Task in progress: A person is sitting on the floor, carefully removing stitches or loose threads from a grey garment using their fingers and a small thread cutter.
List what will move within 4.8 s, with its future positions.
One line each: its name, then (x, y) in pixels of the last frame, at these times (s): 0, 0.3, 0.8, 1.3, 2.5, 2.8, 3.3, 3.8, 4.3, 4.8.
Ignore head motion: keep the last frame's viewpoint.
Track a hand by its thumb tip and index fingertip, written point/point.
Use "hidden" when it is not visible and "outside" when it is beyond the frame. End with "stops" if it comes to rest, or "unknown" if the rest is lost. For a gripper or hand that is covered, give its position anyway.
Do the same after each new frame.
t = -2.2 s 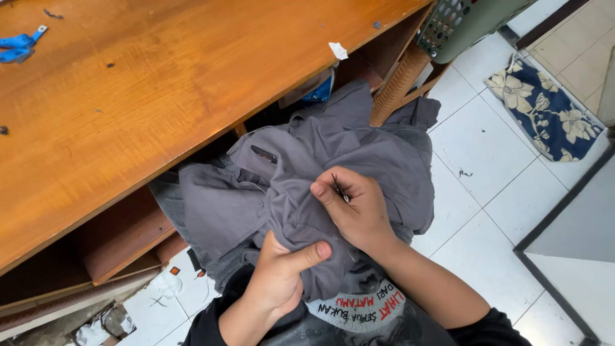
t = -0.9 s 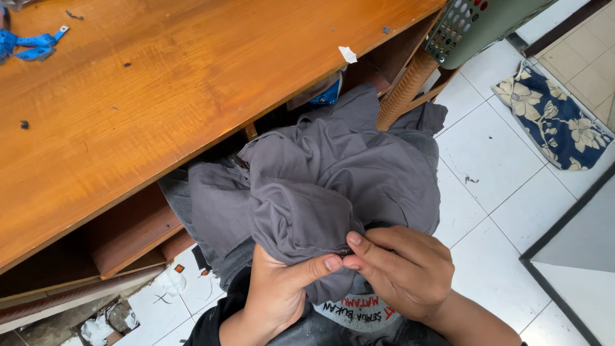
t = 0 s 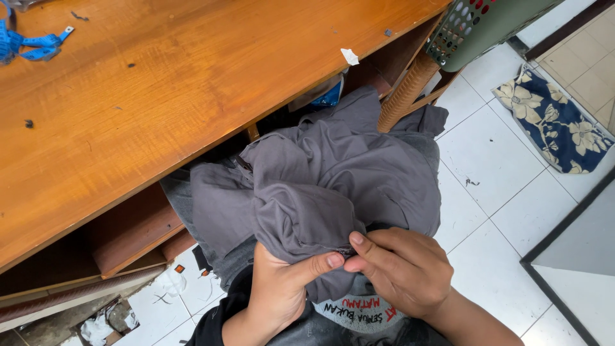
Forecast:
small black thread snips: (350, 254) (349, 254) (350, 251) (350, 248) (348, 245) (349, 244) (349, 243) (394, 246) (377, 249) (545, 183)
left hand: (343, 256)/(330, 228) (343, 256)/(334, 237) (343, 255)/(332, 238) (341, 254)/(340, 239) (340, 250)/(339, 239) (341, 250)/(340, 237) (339, 249)/(337, 236) (339, 244)/(331, 230) (342, 241)/(341, 225) (291, 215)/(293, 191)
right hand: (346, 260)/(356, 237) (344, 263)/(353, 238) (350, 253)/(356, 235) (352, 253)/(358, 233) (348, 252)/(355, 230) (344, 249)/(353, 229) (346, 250)/(353, 229) (379, 287)/(380, 222) (360, 227)/(355, 227) (531, 162)/(592, 131)

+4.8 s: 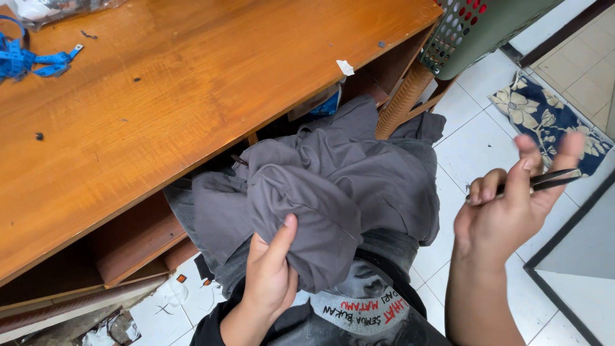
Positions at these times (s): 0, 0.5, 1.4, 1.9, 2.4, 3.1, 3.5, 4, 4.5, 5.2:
grey garment: (317, 187) (323, 186) (320, 174) (328, 174) (326, 176) (324, 178) (323, 178) (324, 179) (324, 179) (320, 182)
small black thread snips: (533, 185) (365, 190) (355, 196) (387, 209) (378, 212) (399, 230) (390, 227) (383, 229) (369, 225) (382, 221)
left hand: (290, 220)/(292, 197) (268, 210)/(301, 190) (198, 201)/(230, 157) (338, 233)/(332, 231) (318, 225)/(319, 205) (311, 217)/(310, 197) (310, 217)/(310, 197) (324, 231)/(324, 213) (317, 223)/(318, 215) (305, 239)/(317, 212)
right hand: (519, 164)/(574, 134) (318, 211)/(353, 173) (324, 208)/(354, 202) (348, 210)/(390, 215) (346, 206)/(376, 219) (352, 222)/(396, 236) (355, 216)/(390, 234) (344, 228)/(384, 236) (335, 218)/(370, 231) (357, 213)/(374, 229)

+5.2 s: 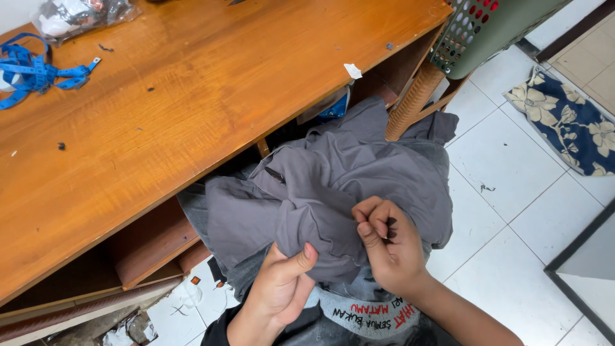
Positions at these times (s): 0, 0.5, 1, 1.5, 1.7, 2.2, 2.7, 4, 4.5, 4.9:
small black thread snips: (390, 229) (395, 225) (390, 235) (412, 231) (386, 260) (387, 259) (386, 257) (384, 254) (383, 253) (364, 245)
left hand: (313, 246)/(324, 218) (335, 253)/(336, 226) (342, 268)/(338, 239) (332, 246)/(328, 218) (333, 243)/(331, 216) (342, 253)/(339, 226) (345, 254)/(344, 225) (340, 250)/(337, 226) stops
right hand: (364, 220)/(381, 236) (369, 217)/(388, 232) (366, 224)/(385, 239) (413, 242)/(398, 230) (384, 278)/(382, 243) (358, 257)/(372, 238) (360, 254)/(367, 241) (361, 255)/(367, 248) (359, 252)/(368, 243) (358, 252)/(369, 240)

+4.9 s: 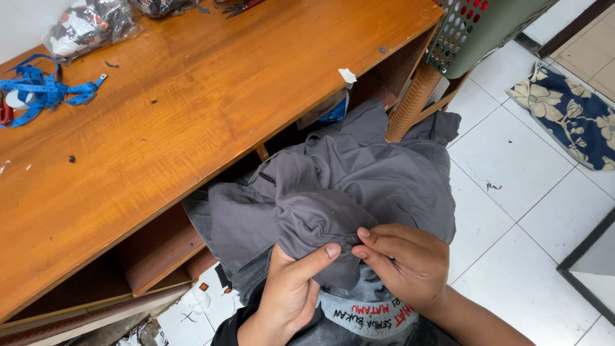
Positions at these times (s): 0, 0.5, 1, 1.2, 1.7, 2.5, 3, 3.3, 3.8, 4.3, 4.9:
left hand: (338, 247)/(333, 224) (339, 247)/(335, 227) (342, 249)/(339, 227) (342, 250)/(339, 227) (335, 245)/(331, 225) (341, 247)/(338, 229) (343, 248)/(339, 229) (343, 248)/(339, 227) (342, 249)/(338, 231) (332, 239)/(313, 221) (336, 240)/(321, 224)

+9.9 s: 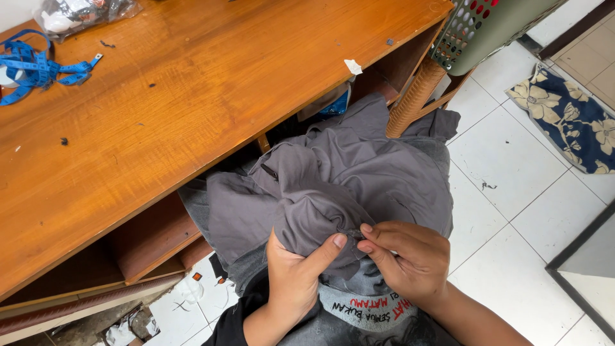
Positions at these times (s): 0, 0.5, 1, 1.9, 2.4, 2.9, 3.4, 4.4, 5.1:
grey garment: (329, 188) (329, 189) (328, 190) (326, 190) (326, 191) (325, 190) (324, 188) (309, 162) (284, 149)
small black thread snips: (361, 236) (360, 237) (359, 237) (360, 237) (357, 236) (380, 235) (504, 186) hidden hidden
left hand: (343, 236)/(324, 214) (345, 236)/(330, 219) (346, 238)/(327, 220) (345, 238)/(328, 224) (344, 237)/(326, 219) (340, 234)/(320, 216) (300, 212)/(308, 193) (186, 142)/(223, 116) (140, 122)/(173, 87)
right hand: (360, 243)/(366, 235) (360, 242)/(367, 240) (359, 244)/(365, 238) (360, 242)/(365, 241) (358, 242)/(365, 240) (371, 234)/(376, 231) (521, 171)/(501, 176) (282, 215)/(273, 187) (285, 211)/(295, 205)

